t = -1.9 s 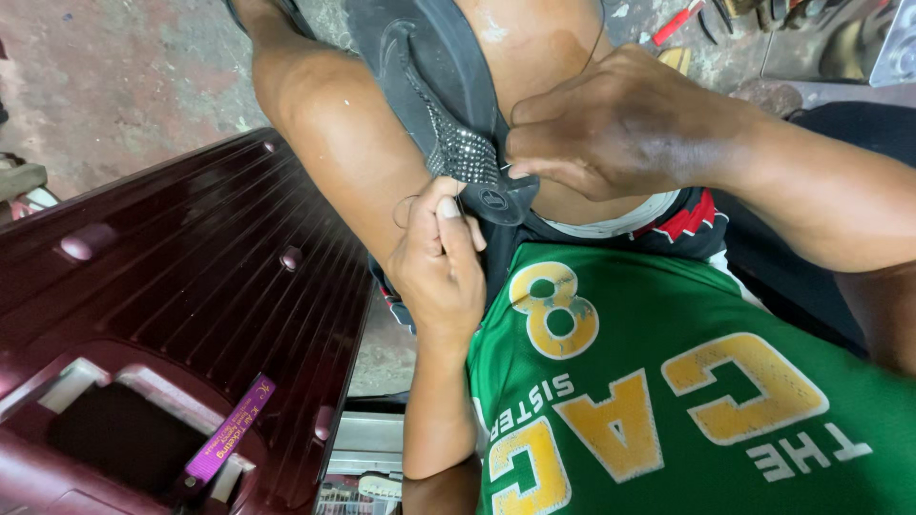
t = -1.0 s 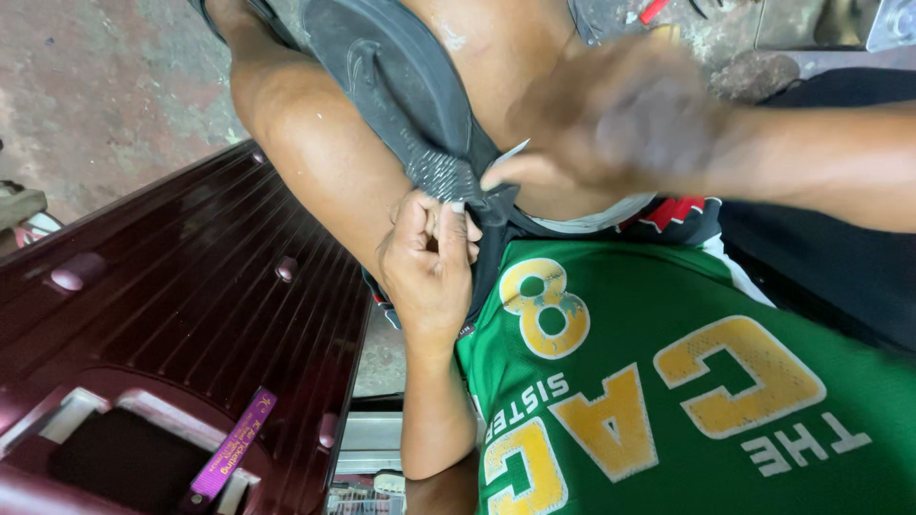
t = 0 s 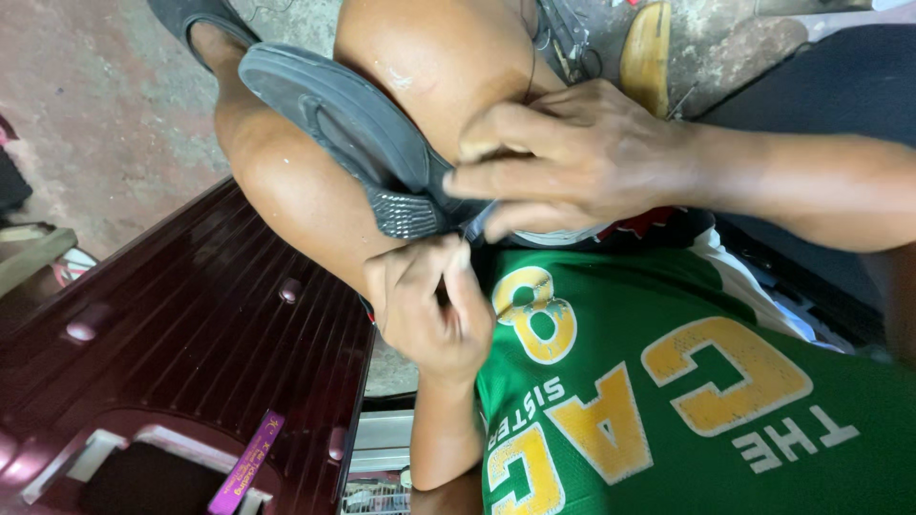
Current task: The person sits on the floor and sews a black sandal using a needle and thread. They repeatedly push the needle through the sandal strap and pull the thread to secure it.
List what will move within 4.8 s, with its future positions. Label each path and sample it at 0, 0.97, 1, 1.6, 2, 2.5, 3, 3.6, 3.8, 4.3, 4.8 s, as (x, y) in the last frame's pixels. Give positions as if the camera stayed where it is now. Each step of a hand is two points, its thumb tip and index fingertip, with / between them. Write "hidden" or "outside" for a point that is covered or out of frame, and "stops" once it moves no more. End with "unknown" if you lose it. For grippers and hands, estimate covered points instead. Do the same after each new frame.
black sandal with studded strap: (369, 140) (361, 138) (361, 138) (362, 141) (360, 135) (370, 128) (375, 131) (369, 140) (365, 148) (372, 147) (374, 161)
sewing awl needle with yellow handle: (479, 220) hidden hidden (567, 155) (528, 207) (495, 207) (520, 179) (560, 133) hidden hidden hidden
black thread: (531, 72) (511, 129) (511, 129) (490, 123) (502, 102) (505, 99) (506, 87) (502, 174) (510, 58) (522, 74) (337, 255)
left hand: (455, 243)/(448, 240) (538, 215)/(442, 193) (539, 216)/(441, 193) (407, 290)/(386, 273) (417, 227)/(404, 228) (307, 283)/(308, 310) (432, 228)/(411, 260) (422, 234)/(397, 239) (432, 230)/(403, 226) (420, 244)/(393, 269) (417, 235)/(413, 233)
right hand: (507, 227)/(477, 181) (559, 159)/(552, 130) (566, 152)/(557, 122) (553, 166)/(507, 138) (492, 259)/(465, 178) (458, 241)/(434, 169) (519, 246)/(466, 142) (513, 178)/(535, 171) (493, 195)/(522, 204) (439, 211)/(473, 202) (501, 148)/(484, 158)

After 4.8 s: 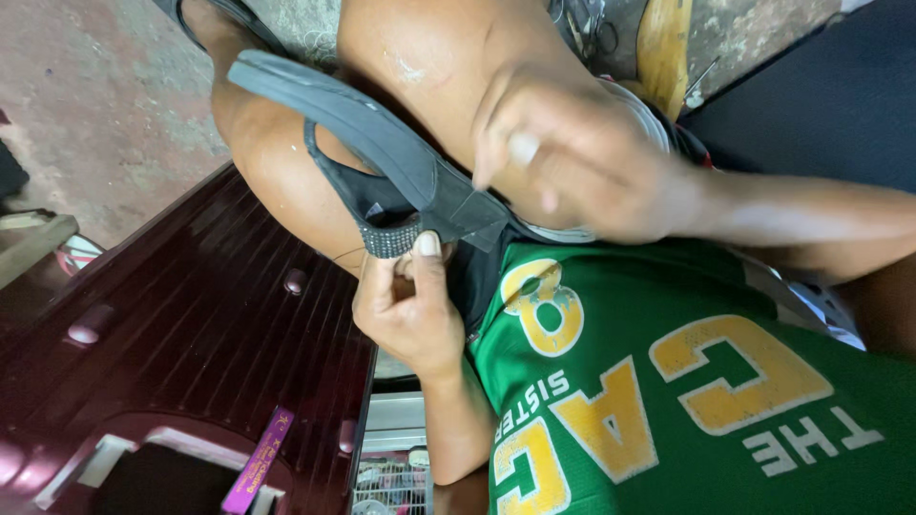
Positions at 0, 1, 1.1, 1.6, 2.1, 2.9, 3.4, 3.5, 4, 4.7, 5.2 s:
black sandal with studded strap: (384, 157) (371, 155) (372, 154) (376, 152) (384, 143) (371, 136) (404, 157) (400, 157) (364, 164) (371, 156) (388, 127)
sewing awl needle with yellow handle: hidden (463, 217) (464, 217) (456, 207) (462, 196) (504, 167) (533, 147) (530, 152) (448, 205) (473, 180) (490, 163)
black thread: (346, 255) (492, 142) (492, 142) (480, 130) (478, 124) (528, 91) (370, 275) (369, 277) (342, 279) (343, 271) (475, 124)
left hand: (428, 234)/(424, 231) (415, 240)/(407, 220) (415, 240)/(408, 219) (429, 233)/(417, 212) (443, 222)/(431, 205) (380, 276)/(385, 269) (437, 276)/(409, 274) (428, 293)/(412, 295) (403, 249)/(408, 220) (430, 225)/(421, 214) (421, 231)/(411, 220)
right hand: (520, 150)/(501, 159) (504, 225)/(464, 197) (504, 226)/(466, 199) (516, 230)/(472, 193) (517, 213)/(482, 179) (477, 206)/(485, 187) (514, 180)/(517, 162) (513, 181)/(517, 163) (465, 213)/(465, 192) (491, 216)/(478, 203) (506, 179)/(559, 133)

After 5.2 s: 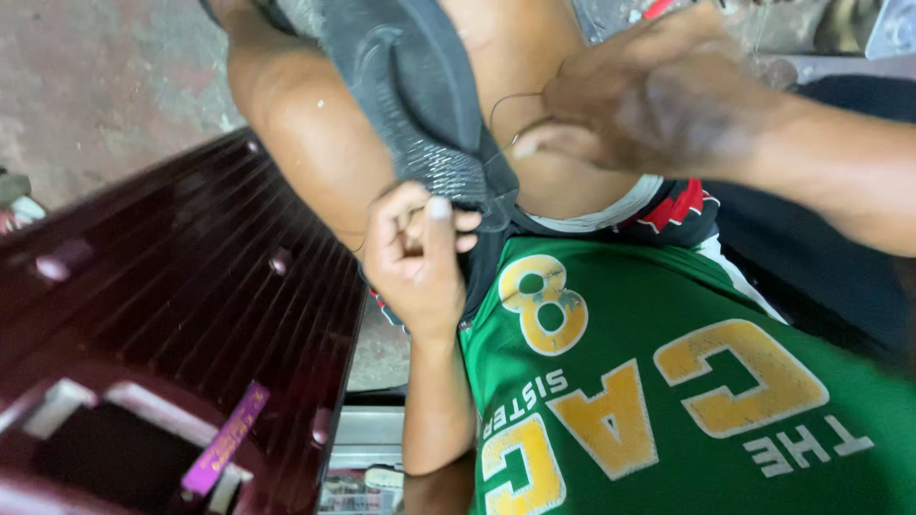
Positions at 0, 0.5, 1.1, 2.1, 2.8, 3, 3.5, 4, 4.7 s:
black sandal with studded strap: (422, 93) (414, 85) (427, 85) (414, 94) (408, 97) (403, 98) (402, 92) (418, 107) (401, 112)
sewing awl needle with yellow handle: (518, 139) hidden hidden (513, 217) (497, 206) (511, 121) (554, 130) (608, 142) (521, 181)
black thread: (508, 99) (546, 113) (418, 196) (401, 205) (404, 202) (510, 150) (517, 92) (544, 79) (522, 81)
left hand: (440, 204)/(430, 193) (533, 191)/(518, 181) (518, 216)/(511, 171) (552, 205)/(487, 161) (553, 206)/(484, 168) (561, 201)/(480, 160) (560, 199)/(462, 139) (455, 247)/(390, 213) (325, 272)/(335, 321)
right hand: (533, 153)/(586, 115) (565, 184)/(605, 139) (642, 228)/(670, 215) (515, 214)/(516, 191) (508, 202)/(514, 183) (544, 136)/(547, 115) (592, 145)/(576, 108) (596, 171)/(557, 112) (478, 215)/(469, 138)

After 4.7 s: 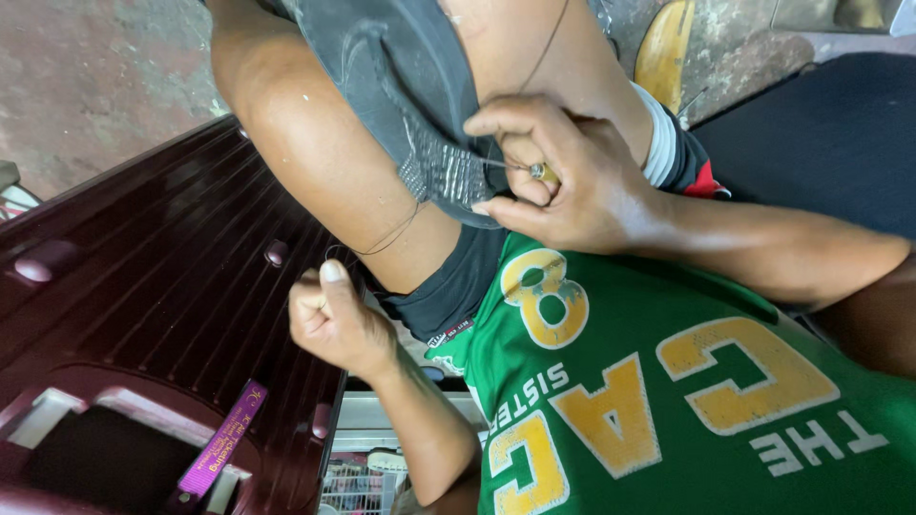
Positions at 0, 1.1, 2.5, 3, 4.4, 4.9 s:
black sandal with studded strap: (408, 93) (425, 81) (422, 68) (400, 115) (417, 95) (428, 76)
sewing awl needle with yellow handle: (535, 170) (517, 157) (510, 168) (566, 105) (489, 162) (493, 148)
black thread: (541, 60) (591, 23) (549, 34) (592, 29) stops
left hand: (327, 260)/(338, 310) (425, 237)/(416, 254) (524, 208)/(459, 201) (429, 203)/(422, 192) (465, 195)/(443, 166) (477, 184)/(455, 155)
right hand: (487, 205)/(481, 123) (533, 180)/(539, 140) (524, 170)/(519, 172) (591, 108)/(570, 92) (554, 190)/(505, 150) (546, 176)/(526, 143)

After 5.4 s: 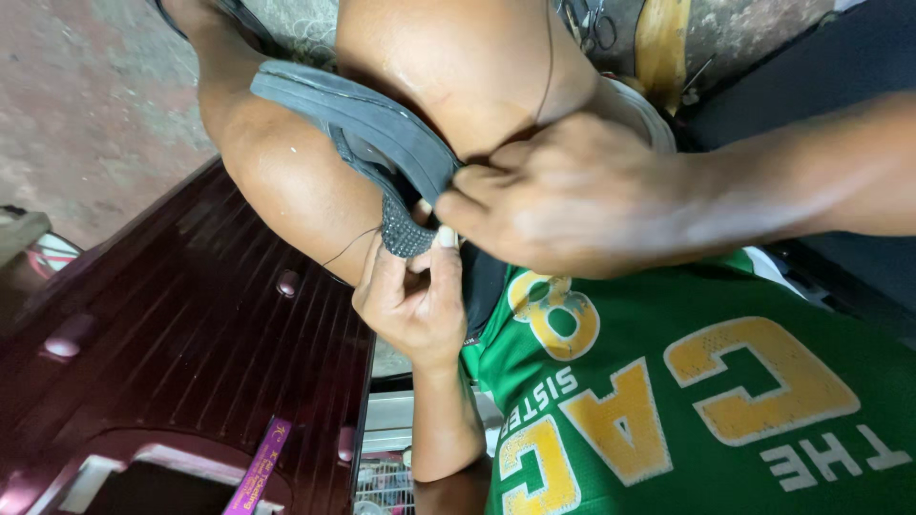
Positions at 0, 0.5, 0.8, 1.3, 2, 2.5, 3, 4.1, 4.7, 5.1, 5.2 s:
black sandal with studded strap: (375, 143) (401, 172) (402, 181) (390, 183) (405, 182) (398, 181) (398, 183) (401, 186) (409, 164) (386, 174) (386, 174)
sewing awl needle with yellow handle: (492, 201) (521, 201) (528, 184) (506, 190) (470, 211) (463, 219) (462, 223) (548, 172) (520, 253) (542, 215) (559, 186)
black thread: (547, 79) (383, 308) (529, 245) (453, 278) (363, 317) (364, 304) hidden (523, 205) (595, 101) (386, 286) (387, 282)
left hand: (443, 231)/(421, 208) (345, 318)/(343, 311) (426, 280)/(388, 276) (424, 273)/(431, 255) (432, 247)/(417, 234) (436, 245)/(421, 224) (440, 244)/(424, 223) (462, 290)/(432, 288) (480, 270)/(471, 263) (455, 305)/(437, 299) (456, 302)/(418, 284)
right hand: (483, 222)/(463, 194) (503, 228)/(502, 208) (502, 218)/(501, 202) (483, 222)/(474, 203) (493, 222)/(486, 202) (485, 229)/(486, 208) (488, 224)/(480, 212) (567, 186)/(588, 154) (545, 268)/(530, 215) (557, 212)/(557, 188) (560, 201)/(561, 172)

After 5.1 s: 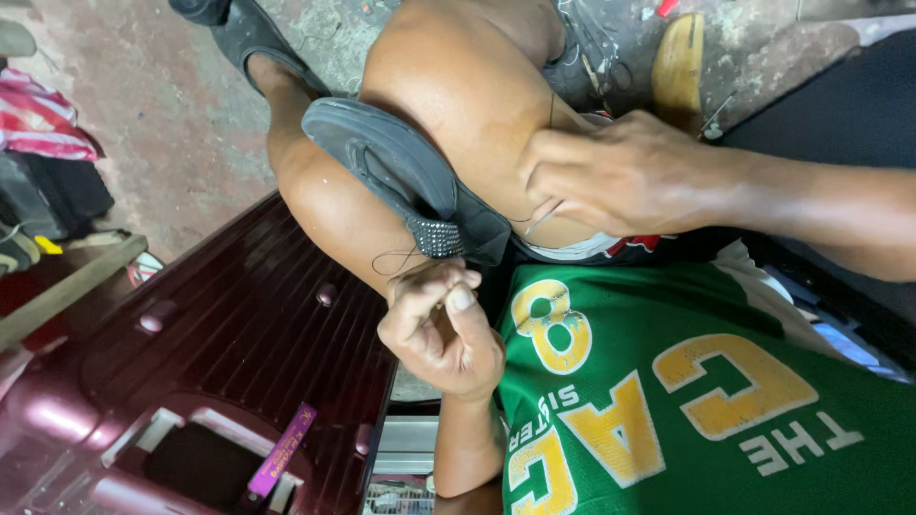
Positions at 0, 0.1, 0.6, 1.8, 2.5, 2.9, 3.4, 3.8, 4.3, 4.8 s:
black sandal with studded strap: (401, 175) (401, 175) (404, 165) (402, 176) (407, 171) (411, 172) (412, 173) (411, 168) (420, 166) (401, 176)
sewing awl needle with yellow handle: (541, 217) (554, 190) hidden (518, 207) (610, 157) (536, 164) (527, 178) (521, 218) (518, 216) (481, 203)
black thread: (394, 260) (393, 255) (400, 252) (522, 138) (515, 137) (518, 139) (483, 199) (531, 106) stops
left hand: (455, 286)/(439, 280) (456, 284)/(424, 266) (503, 241)/(477, 210) (540, 256)/(452, 243) (436, 276)/(388, 254) (433, 244)/(419, 248) (398, 291)/(404, 281) (323, 306)/(330, 308) (463, 241)/(424, 239) (409, 273)/(408, 287)
right hand: (554, 215)/(555, 194) (554, 204)/(556, 178) (594, 216)/(590, 198) (586, 195)/(545, 171) (595, 194)/(559, 147) (558, 169)/(547, 155) (523, 211)/(504, 171) (480, 264)/(461, 182) (522, 270)/(477, 149) (498, 234)/(483, 183)

